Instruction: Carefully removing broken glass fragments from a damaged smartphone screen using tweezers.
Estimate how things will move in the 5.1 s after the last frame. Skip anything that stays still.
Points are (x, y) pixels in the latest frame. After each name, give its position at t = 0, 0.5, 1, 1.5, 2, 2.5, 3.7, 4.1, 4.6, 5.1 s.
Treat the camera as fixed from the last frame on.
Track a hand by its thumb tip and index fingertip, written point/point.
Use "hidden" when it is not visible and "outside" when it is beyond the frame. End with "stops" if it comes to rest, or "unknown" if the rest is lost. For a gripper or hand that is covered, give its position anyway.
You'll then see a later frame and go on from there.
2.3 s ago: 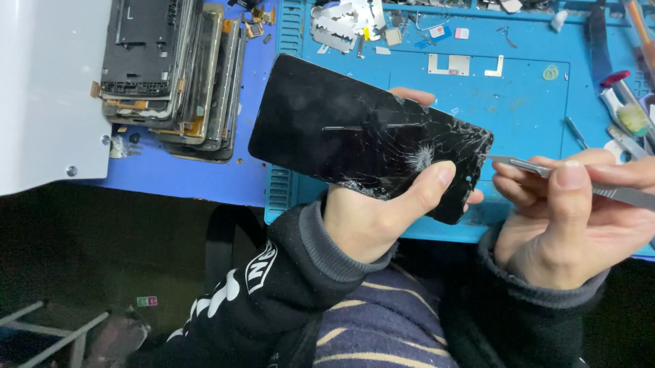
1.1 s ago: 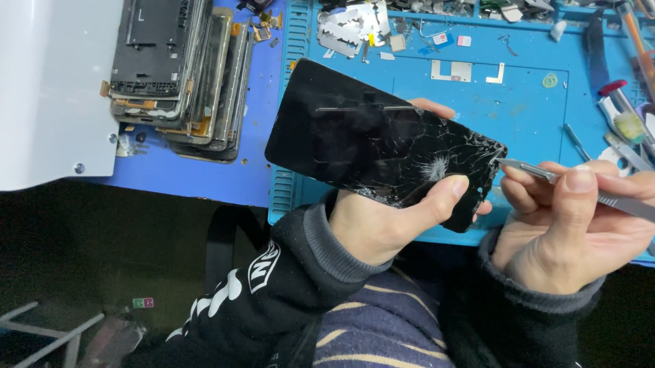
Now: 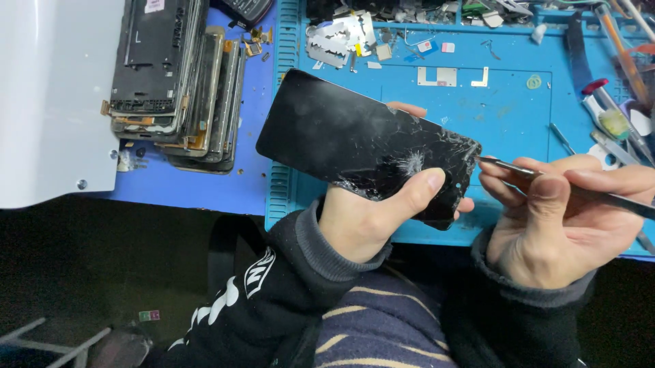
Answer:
cracked black smartphone screen: (369, 147) (368, 147) (365, 145) (362, 145) (358, 145) (370, 153) (339, 147) (347, 148) (352, 160) (360, 160)
metal scalpel: (573, 190) (573, 206) (577, 198) (568, 204) (592, 184) hidden (504, 196) (551, 186) (606, 188) (561, 183)
left hand: (435, 178)/(425, 113) (431, 177)/(419, 113) (432, 179)/(417, 107) (434, 179)/(413, 107) (435, 180)/(416, 106) (449, 184)/(433, 108) (414, 157)/(386, 91) (419, 163)/(393, 95) (418, 187)/(401, 119) (425, 191)/(405, 132)
right hand: (551, 168)/(561, 169) (543, 187)/(534, 187) (549, 175)/(545, 183) (538, 185)/(574, 186) (531, 161)/(524, 150) (484, 169)/(511, 145) (476, 172)/(498, 149) (521, 164)/(543, 145) (602, 190)/(632, 166) (567, 191)/(554, 182)

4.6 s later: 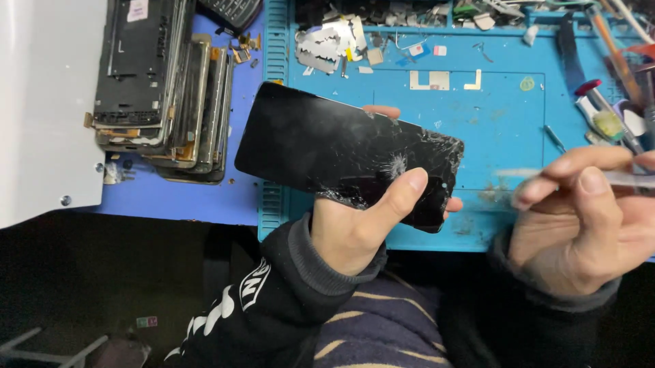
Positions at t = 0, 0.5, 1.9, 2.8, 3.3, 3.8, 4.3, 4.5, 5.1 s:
cracked black smartphone screen: (350, 154) (358, 153) (372, 153) (373, 153) (363, 149) (362, 148) (363, 148) (362, 148) (356, 149)
metal scalpel: (604, 178) (559, 174) (529, 160) (537, 176) (561, 172) (550, 176) (545, 169) (541, 185) (572, 186)
left hand: (416, 180)/(398, 112) (423, 183)/(403, 125) (433, 195)/(434, 125) (431, 191)/(422, 129) (427, 182)/(407, 121) (427, 181)/(403, 122) (429, 185)/(410, 119) (426, 182)/(402, 119) (420, 178)/(396, 112)
right hand: (600, 180)/(629, 155) (566, 181)/(553, 173) (517, 161)/(521, 161) (540, 174)/(530, 171) (556, 191)/(545, 185) (564, 184)/(556, 175) (548, 180)/(552, 171) (550, 187)/(549, 182) (578, 187)/(581, 171)

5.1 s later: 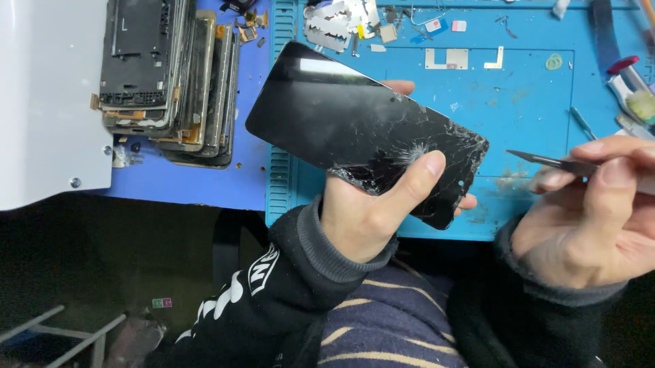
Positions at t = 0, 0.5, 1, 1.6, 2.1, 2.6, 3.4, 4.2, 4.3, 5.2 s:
metal scalpel: (604, 173) (593, 207) (566, 233) (622, 200) (612, 185) (625, 185) (607, 191) (595, 168) stops
left hand: (435, 166)/(410, 93) (431, 164)/(405, 86) (430, 164)/(403, 81) (430, 166)/(407, 78) (436, 163)/(414, 90) (432, 164)/(413, 89) (427, 164)/(403, 87) (432, 170)/(416, 96) (434, 170)/(419, 99) (443, 173)/(441, 110)
right hand: (611, 174)/(614, 157) (528, 173)/(531, 166) (483, 179)/(485, 163) (617, 215)/(581, 180) (581, 172)/(585, 161) outside/(625, 199) (643, 212)/(609, 186) (641, 184)/(599, 177) (637, 178)/(595, 177) (593, 168)/(587, 168)

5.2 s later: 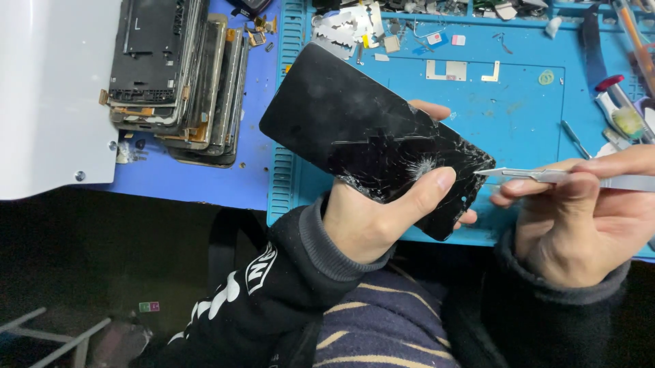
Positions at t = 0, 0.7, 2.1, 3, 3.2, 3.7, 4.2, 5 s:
metal scalpel: (583, 179) (585, 187) (580, 203) (582, 203) (583, 203) (582, 207) (628, 195) (582, 224)
left hand: (446, 178)/(444, 121) (441, 177)/(436, 121) (438, 177)/(438, 116) (443, 175)/(436, 122) (441, 173)/(435, 123) (441, 177)/(439, 116) (441, 176)/(436, 111) (446, 180)/(433, 122)
right hand: (581, 181)/(575, 180) (571, 186)/(585, 188) (556, 186)/(528, 194) (558, 181)/(530, 190) (560, 181)/(532, 190) (558, 193)/(541, 199) (652, 225)/(627, 188) (570, 212)/(566, 190)

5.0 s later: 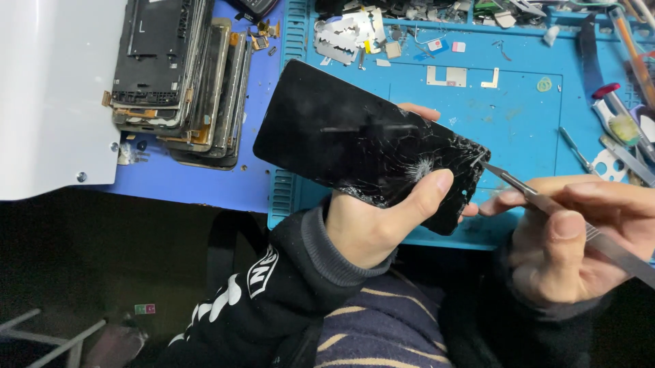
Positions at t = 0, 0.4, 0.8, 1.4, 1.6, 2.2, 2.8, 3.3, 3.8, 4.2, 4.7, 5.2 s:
cracked black smartphone screen: (372, 145) (367, 147) (378, 145) (385, 148) (384, 150) (387, 149) (390, 150) (392, 150) (394, 151) (371, 143) stops
metal scalpel: (579, 226) (579, 230) (594, 207) (537, 259) (534, 262) (513, 260) (520, 257) (517, 261) (527, 261) (562, 271) (556, 261) (548, 241)
left hand: (445, 182)/(432, 125) (443, 189)/(435, 119) (453, 190)/(450, 127) (452, 189)/(452, 126) (449, 189)/(447, 127) (454, 193)/(455, 128) (458, 193)/(459, 131) (454, 195)/(461, 134) (454, 194)/(459, 133) (438, 189)/(442, 127) (434, 181)/(433, 120) (434, 185)/(432, 124)
right hand: (567, 214)/(563, 193) (548, 213)/(528, 188) (530, 210)/(519, 192) (496, 182)/(517, 165) (513, 198)/(508, 167) (522, 187)/(501, 167) (511, 204)/(511, 169) (494, 212)/(502, 175) (532, 205)/(520, 170) (529, 178)/(529, 167) (537, 177)/(526, 167) (532, 193)/(516, 193)

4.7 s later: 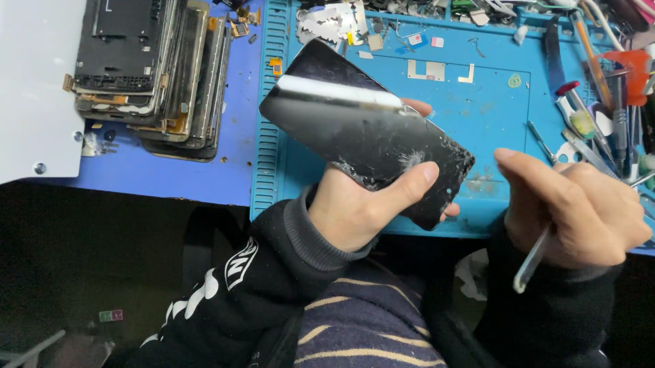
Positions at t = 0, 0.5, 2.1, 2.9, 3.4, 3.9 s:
cracked black smartphone screen: (366, 134) (366, 134) (353, 138) (376, 138) stops
metal scalpel: (540, 247) (530, 229) (620, 169) (546, 175) (538, 175) (532, 176)
left hand: (430, 172)/(427, 113) (431, 176)/(426, 117) (418, 167)/(410, 111) (436, 170)/(423, 119) (436, 172)/(423, 120) (434, 170)/(418, 124)
right hand: (522, 170)/(512, 159) (516, 185)/(500, 185) (586, 186)/(590, 161) (587, 176)/(576, 169) unknown

